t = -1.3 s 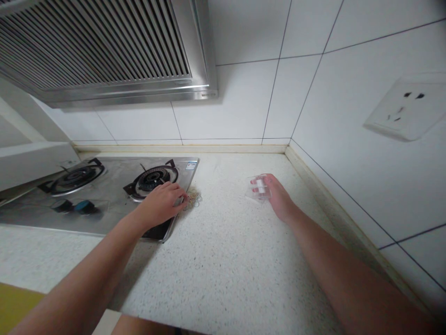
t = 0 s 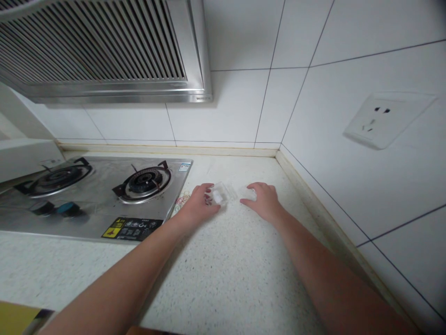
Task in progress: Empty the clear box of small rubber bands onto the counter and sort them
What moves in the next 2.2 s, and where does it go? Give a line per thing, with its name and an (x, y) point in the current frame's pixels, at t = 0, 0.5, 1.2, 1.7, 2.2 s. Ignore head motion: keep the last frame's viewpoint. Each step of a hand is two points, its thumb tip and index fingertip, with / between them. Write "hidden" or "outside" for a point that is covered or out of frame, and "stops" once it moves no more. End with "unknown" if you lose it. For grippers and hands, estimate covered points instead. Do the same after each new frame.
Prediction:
small clear plastic box: (221, 195) (224, 195) (234, 202) (202, 180) (198, 184)
left hand: (218, 206)/(213, 187) (225, 206)/(219, 188) (232, 202)/(231, 194) (197, 177)/(190, 172) (191, 178)/(189, 173)
right hand: (242, 200)/(248, 189) (255, 184)/(255, 186) (238, 192)/(240, 194) (243, 189)/(239, 193) (242, 190)/(239, 193)

